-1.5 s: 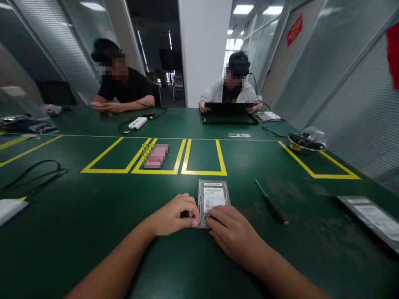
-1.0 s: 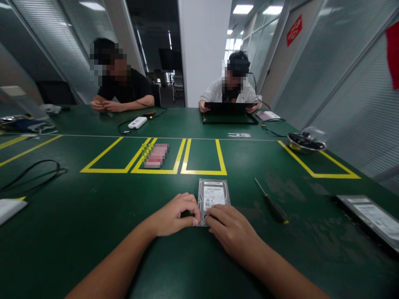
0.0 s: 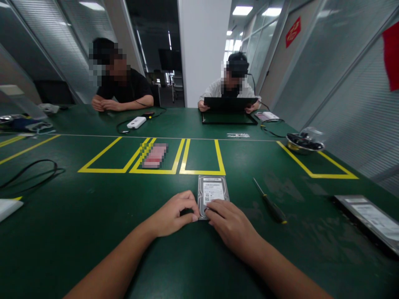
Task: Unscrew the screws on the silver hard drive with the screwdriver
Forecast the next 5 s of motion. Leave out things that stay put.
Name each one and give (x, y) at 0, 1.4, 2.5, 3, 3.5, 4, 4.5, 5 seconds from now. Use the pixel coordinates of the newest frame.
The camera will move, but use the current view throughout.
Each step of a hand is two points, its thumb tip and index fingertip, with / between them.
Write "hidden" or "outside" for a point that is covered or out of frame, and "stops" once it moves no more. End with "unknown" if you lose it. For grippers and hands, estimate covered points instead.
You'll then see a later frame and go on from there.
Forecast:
black and yellow screwdriver: (272, 205) (272, 205) (271, 202) (268, 197) (257, 183) (257, 181) (250, 190) (222, 199)
right hand: (211, 219)/(205, 214) (214, 217)/(206, 211) (264, 196)/(266, 194) (266, 197)/(264, 193) (256, 182)/(258, 176) (256, 181)/(261, 173) (257, 182)/(264, 173) (228, 190)/(233, 170)

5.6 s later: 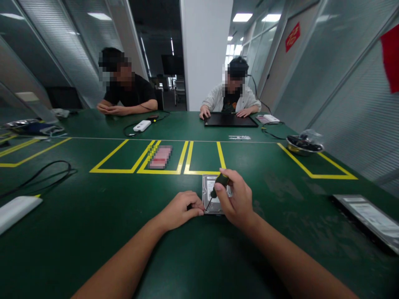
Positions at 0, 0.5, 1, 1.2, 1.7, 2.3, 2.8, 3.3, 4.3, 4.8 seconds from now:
black and yellow screwdriver: (216, 190) (214, 191) (213, 192) (213, 193) (212, 190) (205, 191) stops
right hand: (219, 186)/(220, 172) (217, 187)/(218, 173) (215, 189)/(217, 176) (214, 190)/(216, 176) (212, 185)/(216, 174) (201, 187)/(200, 179) (200, 187)/(202, 182) (202, 188)/(201, 181) (207, 184)/(204, 179) (206, 186)/(202, 179)

